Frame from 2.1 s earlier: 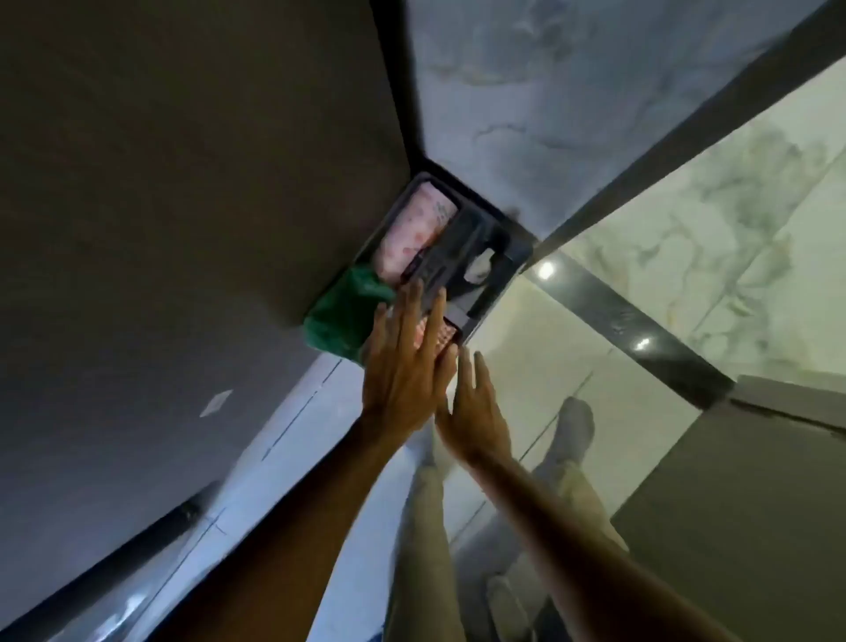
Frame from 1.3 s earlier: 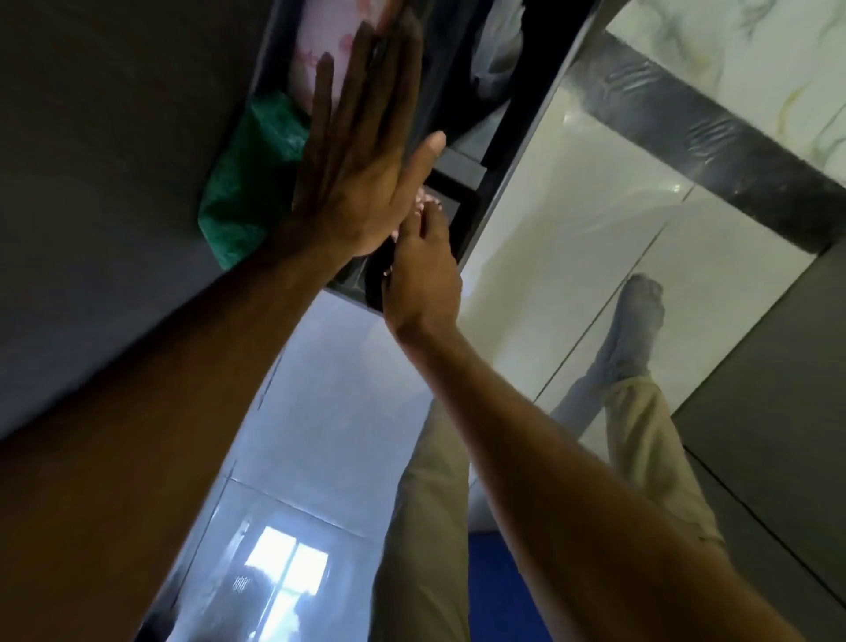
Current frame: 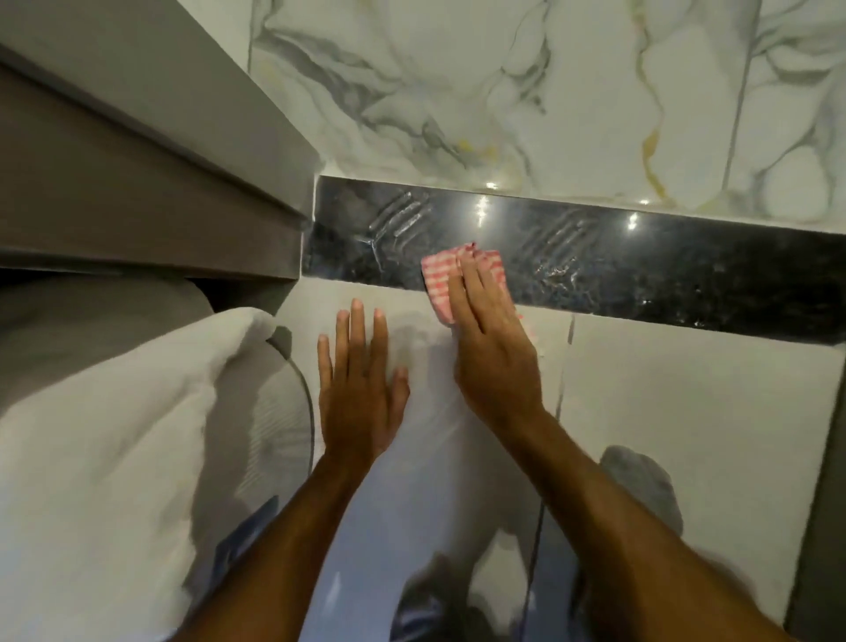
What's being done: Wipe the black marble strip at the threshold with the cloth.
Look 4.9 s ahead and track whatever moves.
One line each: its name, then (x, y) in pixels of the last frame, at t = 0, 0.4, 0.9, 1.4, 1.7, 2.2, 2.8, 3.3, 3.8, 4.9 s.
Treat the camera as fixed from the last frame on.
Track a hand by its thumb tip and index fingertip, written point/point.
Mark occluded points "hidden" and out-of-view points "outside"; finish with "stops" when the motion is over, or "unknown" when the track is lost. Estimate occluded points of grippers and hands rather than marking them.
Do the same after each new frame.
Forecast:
pink and white checkered cloth: (463, 278) (351, 242) (374, 212) (370, 194) (482, 263) (511, 263) (673, 334) (778, 299) (836, 303) (836, 343)
left hand: (401, 359)/(375, 310) (380, 359)/(361, 318) (367, 350)/(335, 308) (366, 352)/(328, 310) (356, 357)/(329, 310) (353, 360)/(329, 312) (449, 365)/(440, 313) (498, 375)/(499, 319) stops
right hand: (470, 321)/(466, 266) (379, 288)/(351, 228) (373, 248)/(374, 185) (368, 226)/(368, 164) (477, 287)/(492, 231) (496, 286)/(520, 231) (618, 335)/(675, 303) (714, 296)/(778, 265) (778, 305)/(839, 273) (760, 334)/(838, 313)

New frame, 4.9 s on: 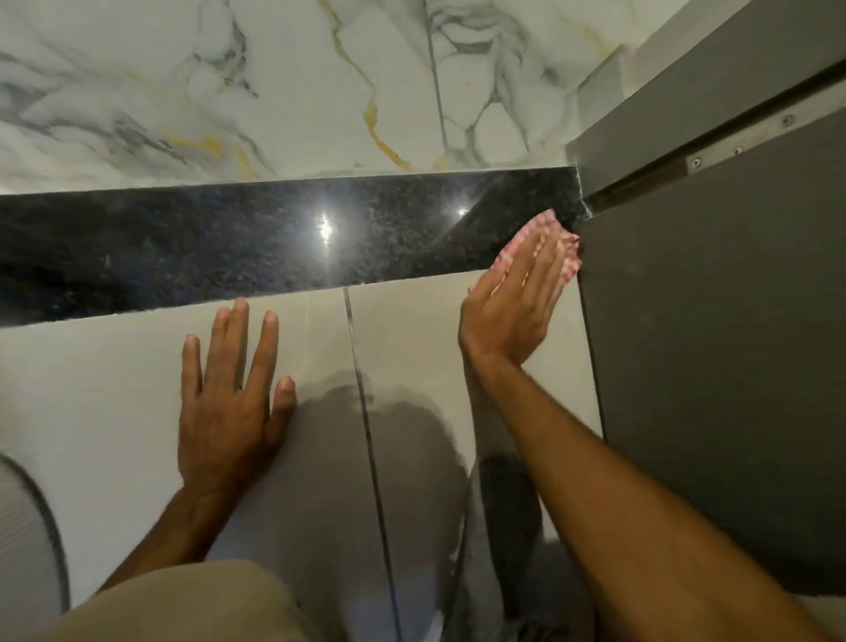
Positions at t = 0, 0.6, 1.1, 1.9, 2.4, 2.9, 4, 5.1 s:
pink and white checkered cloth: (542, 249) (495, 255) (437, 247) (94, 188) (66, 196) (102, 226) (114, 178) (148, 223)
left hand: (287, 372)/(262, 312) (287, 369)/(263, 313) (170, 404)/(144, 346) (104, 408)/(27, 372) (97, 419)/(4, 389) (97, 420)/(2, 389) (114, 406)/(41, 367) (102, 401)/(37, 360)
right hand: (504, 261)/(548, 228) (458, 273)/(502, 232) (407, 276)/(432, 222) (75, 248)/(83, 170) (57, 272)/(38, 190) (86, 298)/(76, 226) (85, 235)/(85, 156) (175, 288)/(134, 233)

